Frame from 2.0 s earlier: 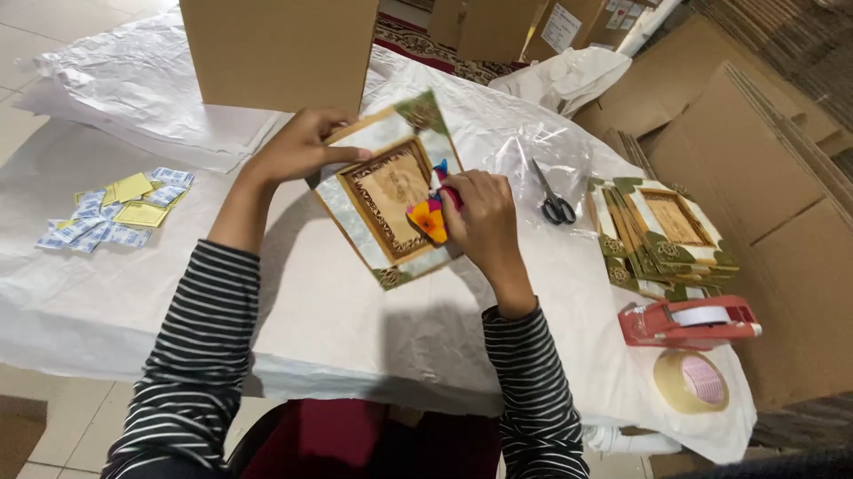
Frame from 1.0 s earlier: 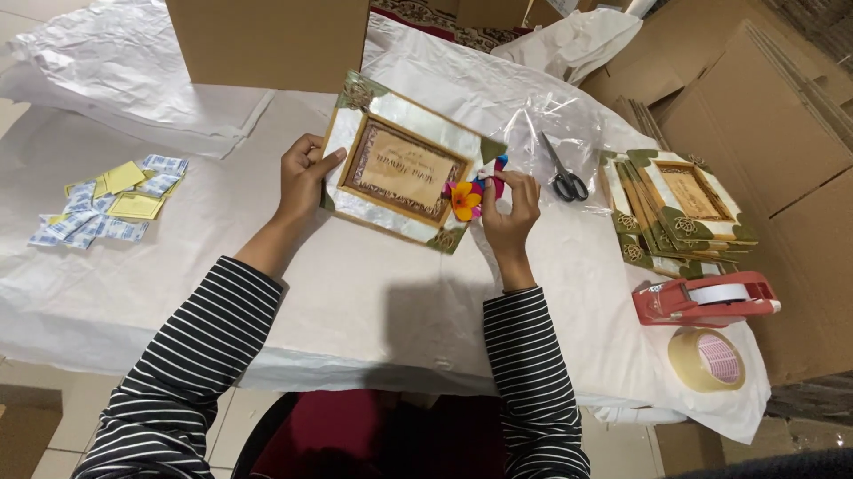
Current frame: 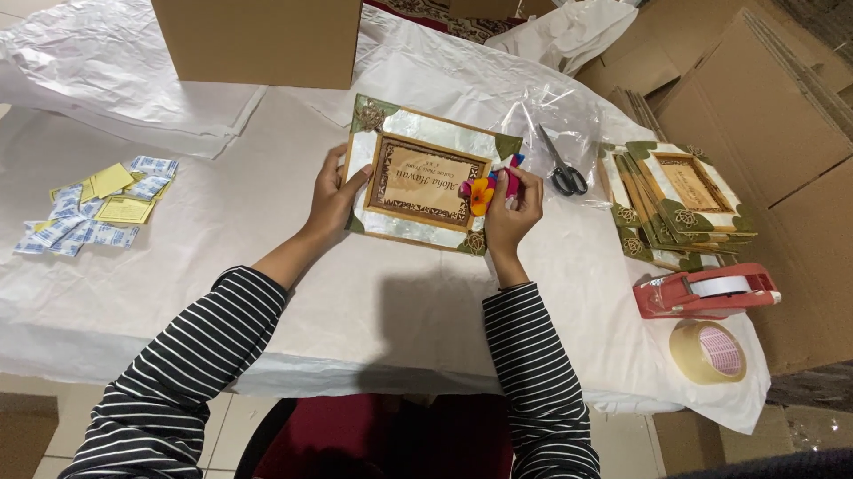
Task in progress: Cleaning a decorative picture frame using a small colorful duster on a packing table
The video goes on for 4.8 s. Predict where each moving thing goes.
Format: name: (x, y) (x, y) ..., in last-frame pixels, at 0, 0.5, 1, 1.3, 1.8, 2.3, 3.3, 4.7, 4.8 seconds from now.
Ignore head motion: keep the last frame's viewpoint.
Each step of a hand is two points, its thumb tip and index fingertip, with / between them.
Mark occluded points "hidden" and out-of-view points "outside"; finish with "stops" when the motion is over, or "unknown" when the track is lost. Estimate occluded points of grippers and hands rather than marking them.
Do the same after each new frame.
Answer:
small colorful duster cloth: (490, 186) (485, 190) (411, 179) (408, 186) (384, 207) (418, 205) (392, 177) (398, 181) (400, 181)
left hand: (376, 164)/(359, 146) (368, 159)/(373, 156) (374, 164)/(375, 164) (376, 165)/(375, 165) (365, 161)/(365, 168) (371, 158)/(369, 169) (375, 164)/(372, 174) stops
right hand: (504, 173)/(510, 169) (500, 174)/(503, 170) (413, 209)/(407, 185) (390, 222)/(396, 180) (391, 231)/(378, 219) (425, 211)/(422, 213) (378, 228)/(383, 183) (383, 224)/(387, 187) (387, 222)/(387, 185)

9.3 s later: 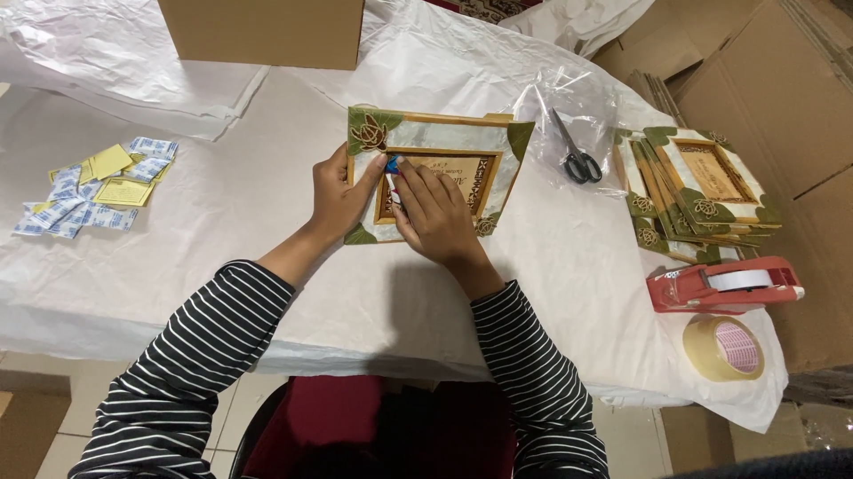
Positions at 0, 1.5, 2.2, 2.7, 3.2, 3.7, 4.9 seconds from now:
small colorful duster cloth: (395, 173) (438, 185) (397, 203) (395, 198) (401, 180) (414, 213) (440, 202)
right hand: (393, 207)/(392, 177) (432, 188)/(432, 177) (400, 209)/(389, 205) (397, 214)/(393, 215) (398, 205)/(390, 178) (410, 211)/(414, 211) (442, 208)/(440, 215)

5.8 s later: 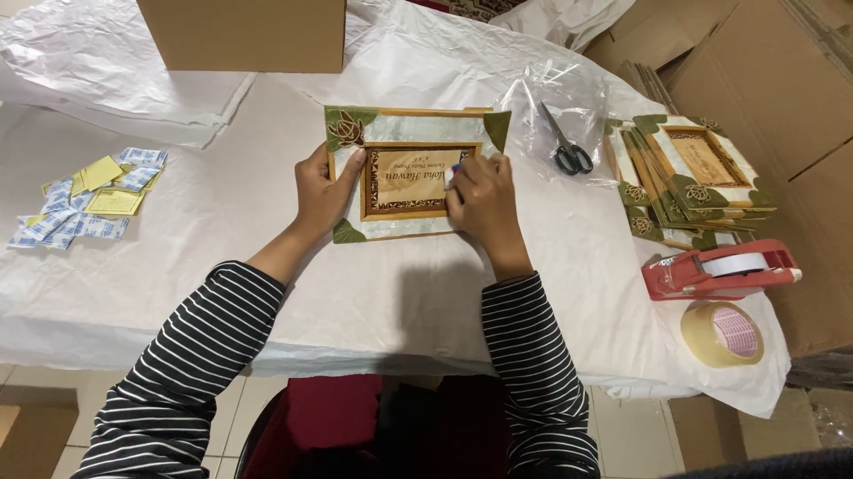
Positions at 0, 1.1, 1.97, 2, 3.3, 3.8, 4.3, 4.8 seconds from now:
small colorful duster cloth: (456, 172) (476, 138) (434, 146) (428, 146) (409, 148) (372, 187) (361, 187) (360, 216)
left hand: (364, 150)/(358, 164) (368, 152)/(362, 166) (373, 154)/(362, 163) (374, 154)/(362, 162) (346, 149)/(364, 166) (334, 159)/(363, 174) (347, 152)/(355, 173) (346, 150)/(351, 178)
right hand: (455, 182)/(454, 187) (447, 168)/(472, 123) (391, 202)/(432, 137) (388, 205)/(425, 140) (376, 197)/(395, 142) (369, 230)/(373, 186) (360, 228)/(350, 199) (357, 240)/(354, 237)

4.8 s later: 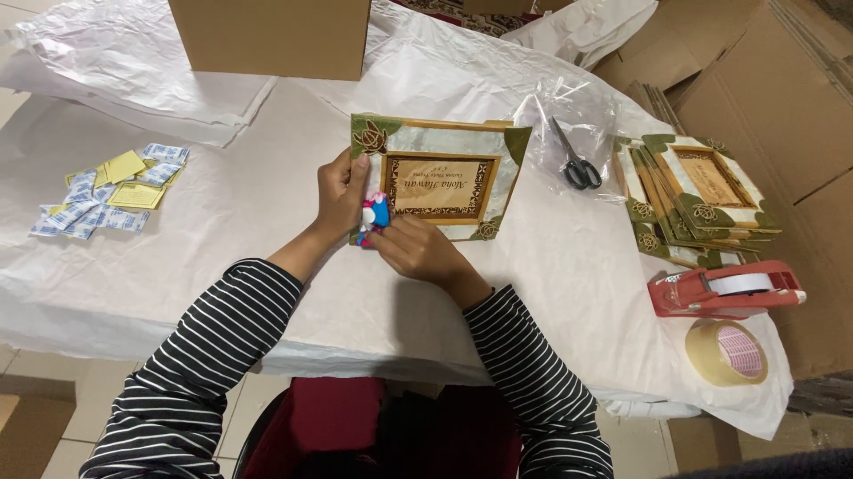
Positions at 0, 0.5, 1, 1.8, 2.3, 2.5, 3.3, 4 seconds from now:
white picture frame with green corners: (436, 181) (437, 180) (436, 181) (435, 179) (436, 179) (434, 178) (415, 165) (412, 163)
small colorful duster cloth: (375, 218) (373, 195) (372, 224) (368, 237) (393, 236) (398, 231) (442, 233) (476, 213)
left hand: (365, 153)/(368, 181) (367, 154)/(368, 181) (364, 153)/(368, 181) (367, 152)/(371, 176) (372, 152)/(373, 174) (382, 148)/(378, 169) (380, 143)/(359, 149) (382, 149)/(356, 145)
right hand: (371, 242)/(368, 239) (370, 232)/(367, 196) (369, 232)/(371, 226) (367, 241)/(372, 245) (401, 241)/(401, 239) (405, 240)/(404, 233) (442, 238)/(447, 228) (471, 218)/(482, 208)

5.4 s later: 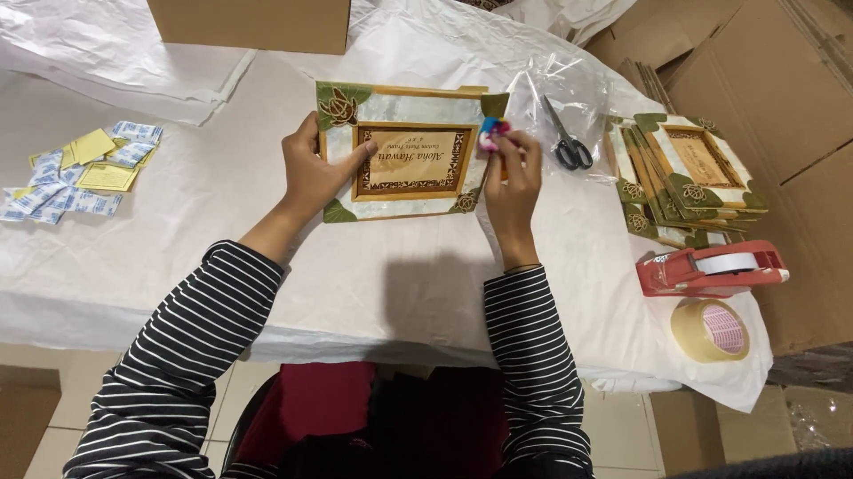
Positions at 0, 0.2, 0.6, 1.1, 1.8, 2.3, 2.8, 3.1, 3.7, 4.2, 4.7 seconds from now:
white picture frame with green corners: (408, 154) (413, 157) (417, 161) (419, 163) (420, 171) (421, 171) (421, 171) (421, 169) (420, 167) (420, 168) (433, 184)
small colorful duster cloth: (494, 138) (493, 139) (520, 141) (534, 148) (550, 148) (541, 147) (523, 153) (547, 149) (520, 153) (543, 155) (480, 173)
left hand: (376, 141)/(347, 123) (379, 147)/(351, 125) (380, 152)/(356, 132) (377, 152)/(355, 136) (366, 164)/(355, 146) (365, 164)/(353, 149) (367, 162)/(352, 148) (369, 163)/(354, 146) (369, 163)/(355, 147) (369, 163)/(354, 149) (389, 188)/(367, 179)
right hand: (494, 149)/(492, 139) (488, 150)/(492, 132) (516, 147)/(523, 132) (529, 155)/(543, 137) (555, 161)/(560, 139) (543, 159)/(537, 145) (512, 166)/(518, 138) (550, 155)/(544, 137) (516, 160)/(515, 141) (538, 166)/(542, 142) (468, 185)/(467, 165)

